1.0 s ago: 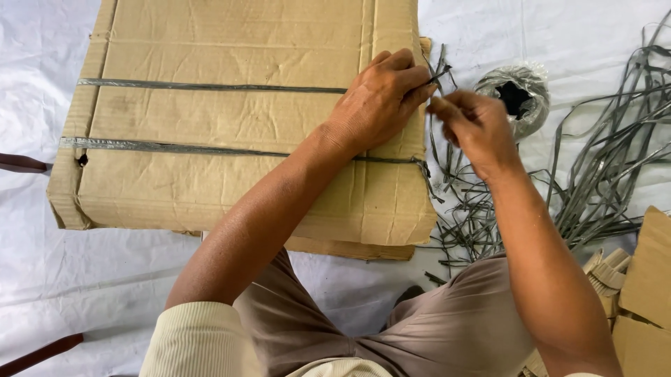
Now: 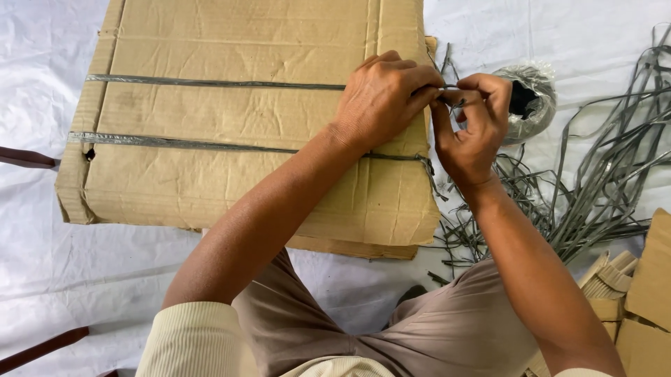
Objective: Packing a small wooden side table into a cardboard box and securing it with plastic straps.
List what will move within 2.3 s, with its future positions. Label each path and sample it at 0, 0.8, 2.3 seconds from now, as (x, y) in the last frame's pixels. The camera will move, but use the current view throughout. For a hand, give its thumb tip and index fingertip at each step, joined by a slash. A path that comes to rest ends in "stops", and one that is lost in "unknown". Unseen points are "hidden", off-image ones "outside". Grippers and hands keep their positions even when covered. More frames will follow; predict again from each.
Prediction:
left hand: (437, 92)/(431, 83) (418, 97)/(445, 47) (433, 101)/(431, 95)

